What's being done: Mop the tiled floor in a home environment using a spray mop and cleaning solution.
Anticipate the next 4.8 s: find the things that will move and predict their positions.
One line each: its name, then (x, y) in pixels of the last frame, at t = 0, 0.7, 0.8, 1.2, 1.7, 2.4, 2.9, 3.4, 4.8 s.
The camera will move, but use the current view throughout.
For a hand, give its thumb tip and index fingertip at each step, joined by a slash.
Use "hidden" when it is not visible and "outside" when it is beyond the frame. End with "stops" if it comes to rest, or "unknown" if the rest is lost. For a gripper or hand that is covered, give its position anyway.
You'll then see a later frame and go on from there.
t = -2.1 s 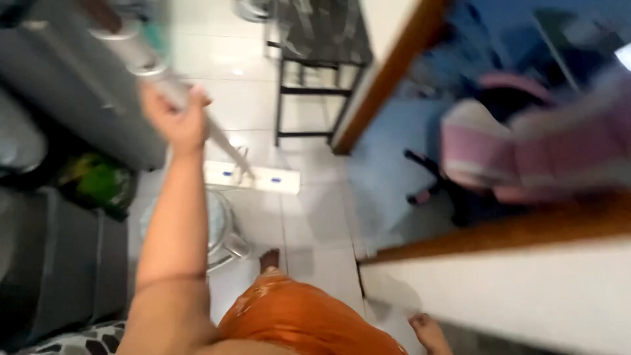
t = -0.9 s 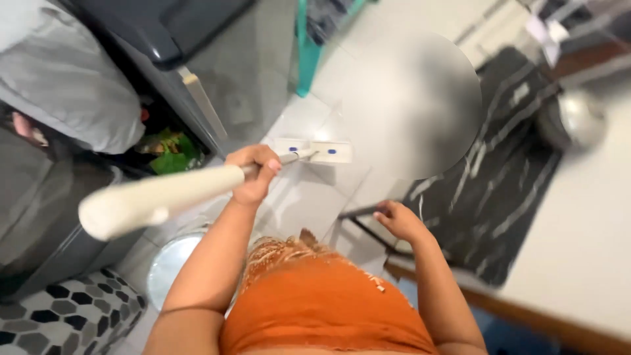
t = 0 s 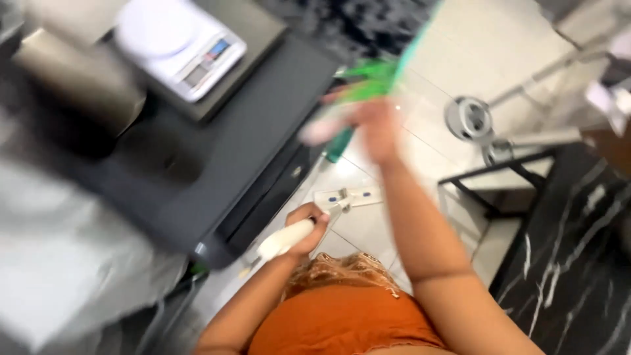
white flat mop: (323, 215) (432, 109) (458, 89) (477, 51) (499, 20) outside outside outside outside
small spray bottle with green trigger: (353, 102) (569, 193) (565, 171) (584, 81) (528, 15) outside outside outside outside
left hand: (327, 217)/(320, 221) (442, 98)/(436, 99) (458, 68)/(452, 72) (480, 53)/(477, 53) (516, 39)/(511, 33) outside outside outside outside
right hand: (362, 109)/(350, 100) (587, 197)/(571, 180) (587, 173)/(562, 150) (594, 83)/(584, 65) (534, 13)/(542, 3) outside outside outside outside

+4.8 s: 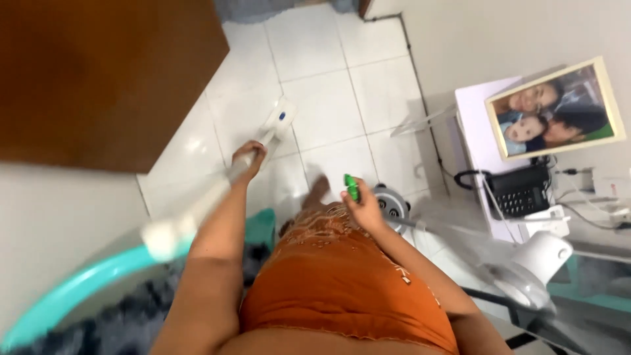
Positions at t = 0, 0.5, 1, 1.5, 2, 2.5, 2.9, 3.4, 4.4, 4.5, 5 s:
white flat mop: (245, 163) (89, 6) (55, 42) outside outside outside outside outside (323, 121) (316, 143) (281, 142)
small spray bottle with green trigger: (352, 191) (364, 98) (349, 41) outside outside (431, 71) (383, 121) (317, 140) (246, 184) (255, 161) (221, 144)
left hand: (270, 151)/(266, 149) outside outside/(3, 68) outside outside outside outside outside (346, 124)/(343, 135) (330, 143)/(331, 156) (288, 99)/(329, 182)
right hand: (342, 192)/(349, 178) (356, 87)/(364, 89) (345, 26)/(339, 27) outside outside (417, 58)/(431, 54) (385, 107)/(388, 114) (333, 131)/(328, 142) (259, 203)/(281, 240) (277, 186)/(292, 219) (289, 173)/(299, 190)

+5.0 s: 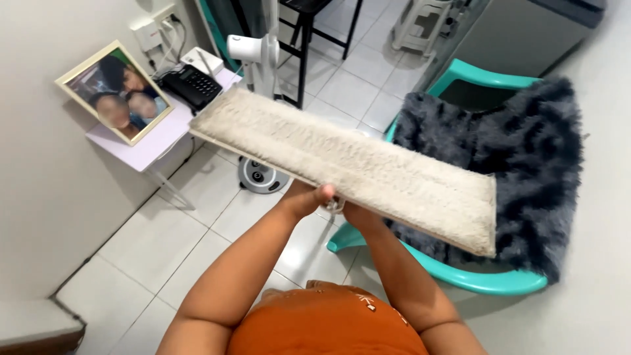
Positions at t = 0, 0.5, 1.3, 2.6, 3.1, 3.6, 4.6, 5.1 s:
white flat mop: (333, 205) (368, 190) (377, 194) (339, 174) (320, 165) (307, 163) (289, 159) (227, 159)
small spray bottle with green trigger: (368, 234) (372, 267) (397, 200) (414, 178) (420, 163) (448, 156) (309, 170) (204, 186)
left hand: (328, 193)/(336, 154) (383, 203)/(386, 177) (411, 211)/(415, 185) (373, 187)/(373, 163) (351, 181)/(350, 155) (338, 181)/(336, 156) (316, 174)/(314, 153) (245, 183)/(248, 170)
right hand: (341, 192)/(343, 180) (363, 254)/(375, 244) (377, 206)/(399, 198) (387, 180)/(411, 184) (390, 172)/(415, 169) (419, 150)/(445, 163) (288, 175)/(310, 170) (185, 200)/(196, 183)

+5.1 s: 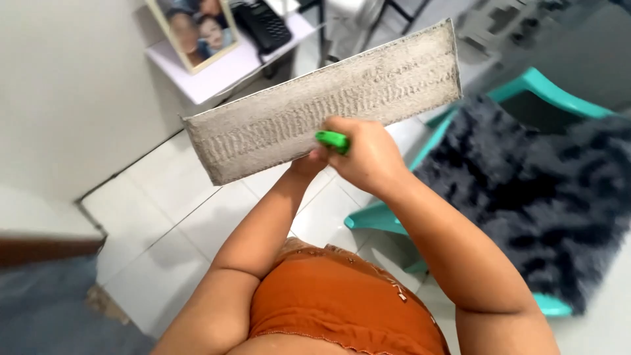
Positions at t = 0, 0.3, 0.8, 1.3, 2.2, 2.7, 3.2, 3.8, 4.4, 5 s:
white flat mop: (320, 116) (241, 135) (146, 172) (155, 186) (257, 192) (267, 209) (245, 180) (246, 181) (277, 203) (249, 216)
small spray bottle with green trigger: (334, 143) (358, 101) (295, 92) (312, 166) (323, 171) (317, 201) (334, 192) (293, 158) (289, 198) (263, 202)
left hand: (335, 146)/(336, 133) (267, 157)/(250, 133) (77, 196)/(88, 183) (89, 192)/(40, 236) (158, 232)/(137, 243) (236, 211)/(235, 215) (222, 184)/(223, 186) (266, 180)/(243, 169) (300, 212)/(275, 196) (268, 219)/(256, 202)
right hand: (312, 153)/(325, 138) (324, 120)/(347, 103) (272, 100)/(272, 59) (305, 171)/(298, 163) (324, 178)/(310, 186) (312, 206)/(305, 213) (330, 201)/(324, 200) (289, 157)/(286, 154) (355, 189)/(323, 147) (347, 169)/(351, 169)

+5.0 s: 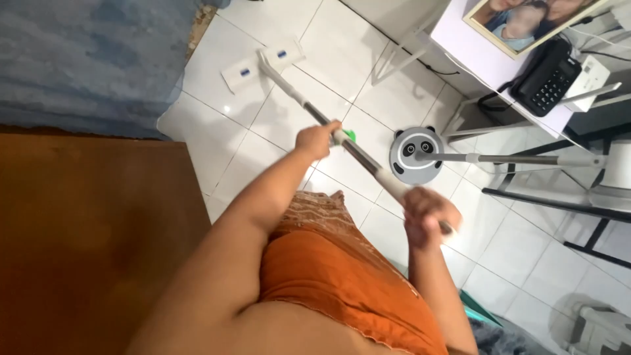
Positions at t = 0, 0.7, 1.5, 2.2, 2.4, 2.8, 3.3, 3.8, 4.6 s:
white flat mop: (330, 126) (315, 133) (282, 136) (336, 166) (348, 173) (301, 168) (424, 165) (323, 111) (360, 100)
small spray bottle with green trigger: (343, 137) (343, 158) (330, 168) (374, 187) (381, 187) (321, 175) (439, 188) (333, 135) (367, 130)
left hand: (327, 148)/(341, 130) (330, 173)/(335, 146) (323, 179)/(329, 150) (356, 190)/(366, 169) (372, 195)/(379, 175) (315, 191)/(301, 154) (426, 195)/(443, 172) (318, 143)/(330, 109) (348, 138)/(373, 95)
right hand: (427, 222)/(424, 226) (391, 231)/(388, 234) (410, 220)/(417, 218) (487, 244)/(493, 241) (491, 236)/(497, 234) (375, 223)/(379, 221) (595, 256)/(585, 259) (378, 174)/(376, 178) (374, 168)/(373, 169)

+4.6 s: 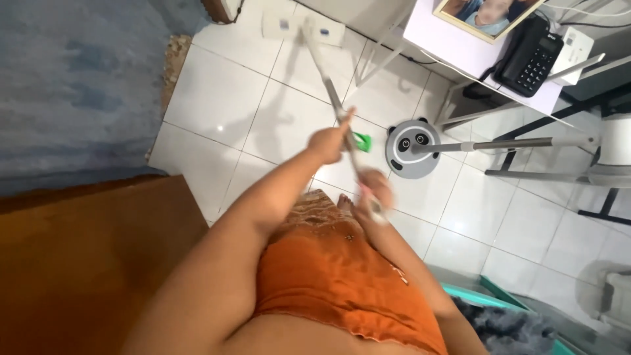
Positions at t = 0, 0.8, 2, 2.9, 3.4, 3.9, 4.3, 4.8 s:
white flat mop: (341, 116) (350, 92) (386, 137) (383, 111) (372, 108) (373, 112) (362, 178) (346, 147)
small spray bottle with green trigger: (355, 142) (337, 157) (378, 158) (346, 153) (349, 154) (343, 150) (358, 169) (349, 162)
left hand: (337, 153)/(355, 108) (325, 166)/(330, 117) (383, 177)/(386, 150) (347, 172)/(350, 136) (350, 172)/(354, 133) (343, 168)/(348, 127) (351, 189)/(362, 161) (340, 183)/(358, 146)
right hand: (365, 185)/(365, 186) (385, 147)/(385, 153) (424, 222)/(421, 224) (416, 168)/(407, 168) (401, 164)/(396, 172) (412, 166)/(408, 174) (442, 277)/(436, 264) (395, 215)/(393, 197)

